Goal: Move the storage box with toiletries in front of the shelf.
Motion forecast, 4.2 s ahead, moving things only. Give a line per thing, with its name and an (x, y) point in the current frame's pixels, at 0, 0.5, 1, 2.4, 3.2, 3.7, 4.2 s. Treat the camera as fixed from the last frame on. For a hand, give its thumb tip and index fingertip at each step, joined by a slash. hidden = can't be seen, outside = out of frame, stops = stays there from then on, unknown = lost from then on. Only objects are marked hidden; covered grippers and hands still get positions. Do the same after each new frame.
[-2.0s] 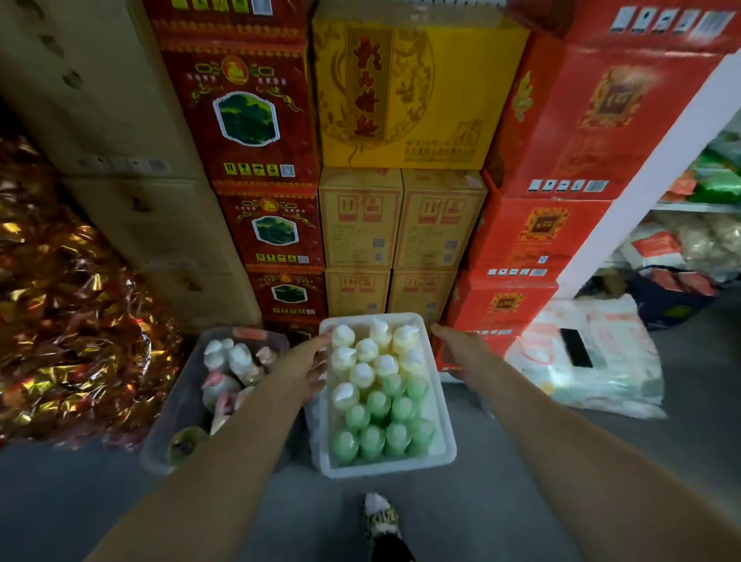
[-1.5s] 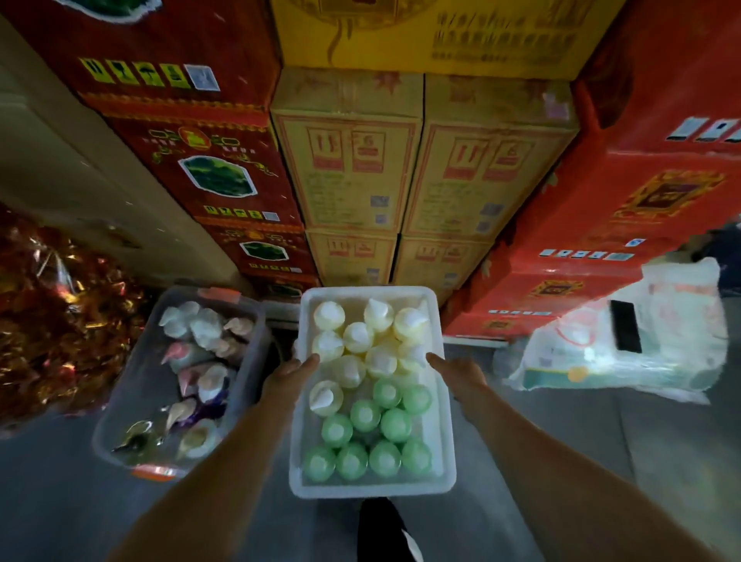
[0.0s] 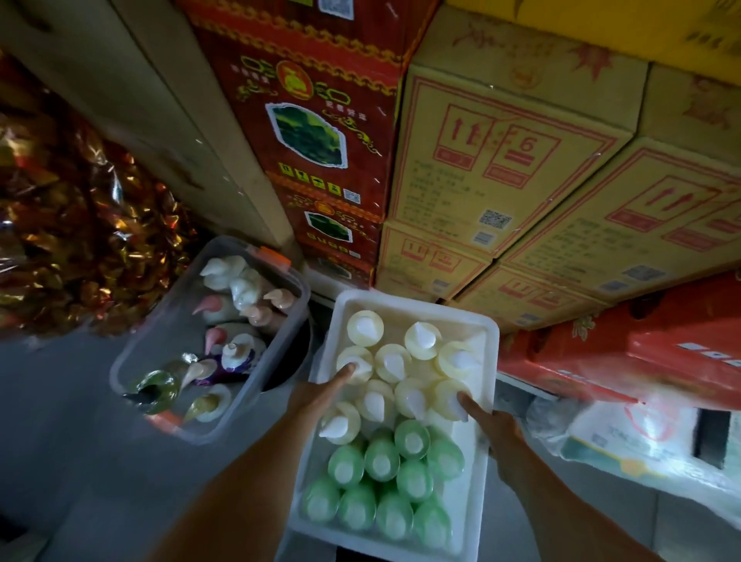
white plastic storage box: (397, 426) (329, 472) outside hidden hidden hidden hidden
left hand: (355, 363)/(315, 383) (242, 435)/(242, 468) outside unknown
right hand: (457, 395)/(464, 418) (371, 407)/(400, 410) outside unknown

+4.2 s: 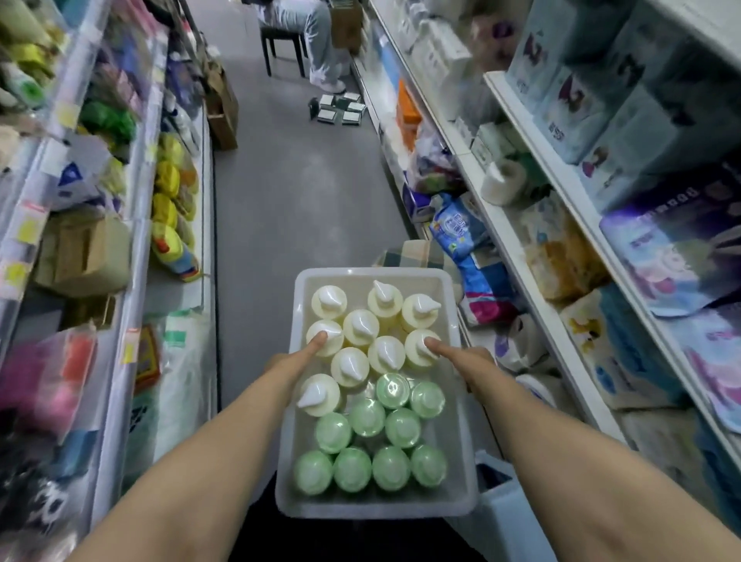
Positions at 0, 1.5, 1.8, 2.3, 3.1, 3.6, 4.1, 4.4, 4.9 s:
white plastic storage box: (375, 394) (419, 258) (419, 263) (421, 256) (403, 213) (403, 213) hidden hidden hidden
left hand: (330, 329)/(301, 356) (388, 215)/(372, 254) (388, 220)/(374, 260) (395, 207)/(370, 230) (584, 176)/(568, 187) outside unknown
right hand: (423, 339)/(455, 351) (445, 222)/(459, 238) (445, 228)/(457, 242) (452, 220)/(464, 232) (618, 215)/(617, 233) outside unknown

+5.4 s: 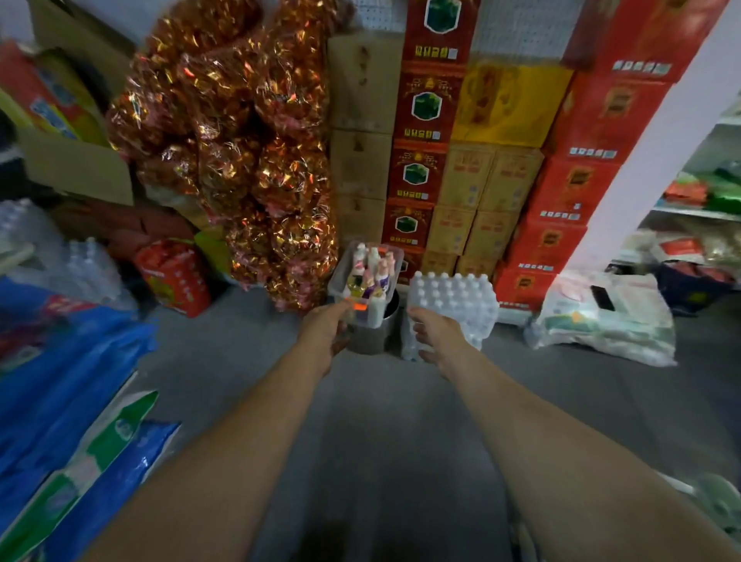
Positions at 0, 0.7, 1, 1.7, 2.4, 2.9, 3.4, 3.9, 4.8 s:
clear box with orange latches: (367, 282) (367, 282) (367, 282) (367, 282) (367, 283) (369, 288) (369, 297) (374, 292) (354, 364)
left hand: (356, 304)/(351, 311) (359, 212)/(353, 222) (357, 215)/(358, 218) (363, 234)/(355, 247) (364, 255)/(343, 261) (363, 255)/(344, 267) (359, 261)/(333, 282) (353, 260)/(331, 285) (323, 350)/(316, 394)
right hand: (405, 306)/(411, 319) (389, 218)/(392, 222) (390, 217)/(391, 225) (387, 247)/(391, 259) (383, 262)/(395, 274) (385, 269)/(399, 278) (385, 273)/(399, 280) (381, 260)/(398, 269) (345, 320)/(348, 317)

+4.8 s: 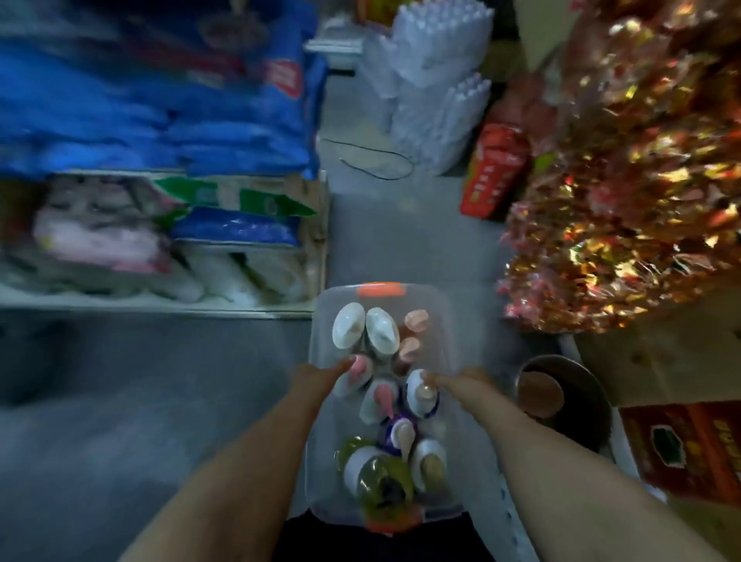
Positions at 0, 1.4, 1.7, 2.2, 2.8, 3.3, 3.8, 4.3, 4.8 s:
clear box with orange latches: (384, 406) outside outside outside outside outside outside outside outside
left hand: (357, 356)/(320, 365) outside outside outside outside outside outside outside outside
right hand: (420, 376)/(442, 379) outside outside outside outside outside outside outside outside

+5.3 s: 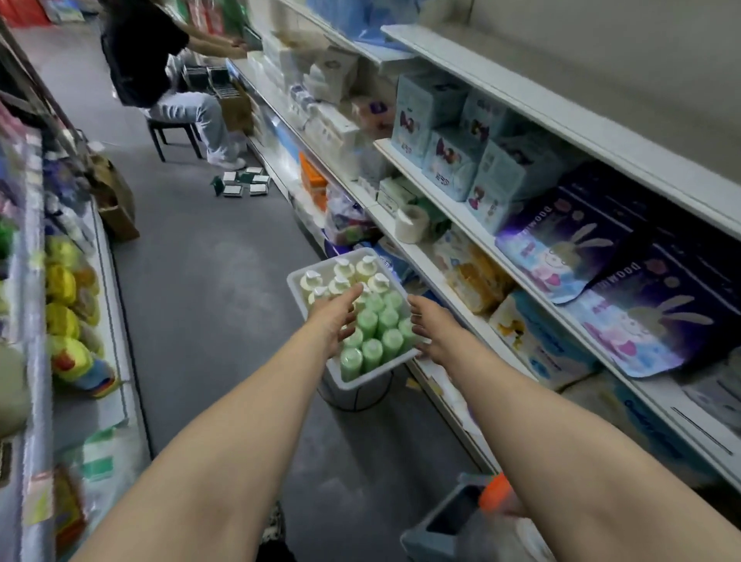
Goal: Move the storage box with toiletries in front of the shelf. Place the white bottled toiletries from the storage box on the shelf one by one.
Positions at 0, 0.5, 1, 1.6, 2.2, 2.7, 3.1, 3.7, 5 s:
cream ZYOME pump bottle: (367, 269) (367, 269) (367, 269) (367, 269) (367, 266) (368, 269) (369, 261) (381, 217) outside
left hand: (362, 284)/(356, 295) (360, 238)/(356, 250) (376, 213)/(371, 220) (367, 239)/(364, 244) (369, 260)/(371, 260) (366, 269)/(380, 267) (370, 261)/(378, 262) (396, 192)/(396, 198) outside
right hand: (405, 299)/(402, 310) (389, 250)/(388, 262) (404, 227)/(405, 233) (388, 264)/(387, 283) (408, 262)/(405, 278) (399, 277)/(402, 294) (398, 274)/(402, 291) (396, 211)/(394, 227) outside

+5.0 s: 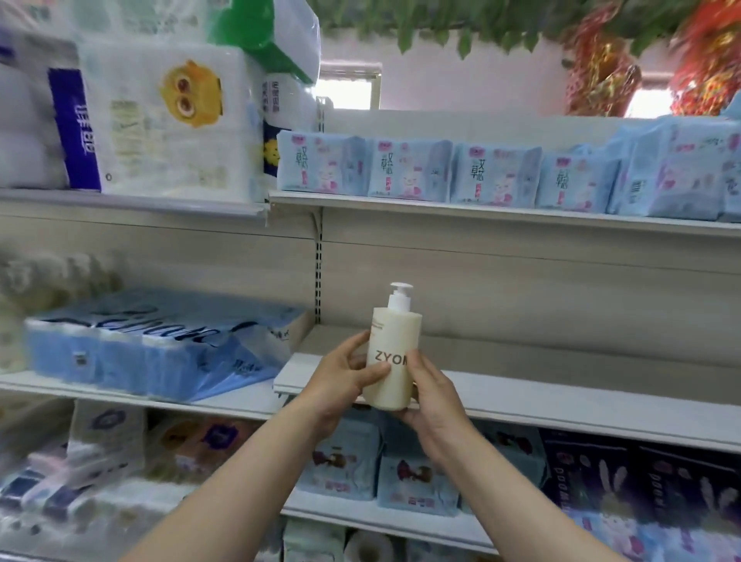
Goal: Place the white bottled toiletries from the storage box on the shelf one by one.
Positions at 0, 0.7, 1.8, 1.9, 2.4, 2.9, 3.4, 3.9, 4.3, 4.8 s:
cream ZYOME pump bottle: (393, 351) (337, 323) (332, 294) (331, 293) (329, 293) (332, 299) (332, 299) hidden hidden hidden
left hand: (392, 367)/(379, 332) (331, 336)/(326, 315) (333, 308)/(321, 292) (333, 308)/(322, 291) (338, 304)/(323, 304) (346, 325)/(341, 328) (382, 445)/(373, 443) outside outside outside
right hand: (407, 351)/(391, 346) (344, 325)/(342, 320) (356, 300)/(351, 305) (355, 301)/(351, 307) (353, 303)/(351, 310) (377, 321)/(377, 326) (427, 436)/(420, 438) outside outside outside

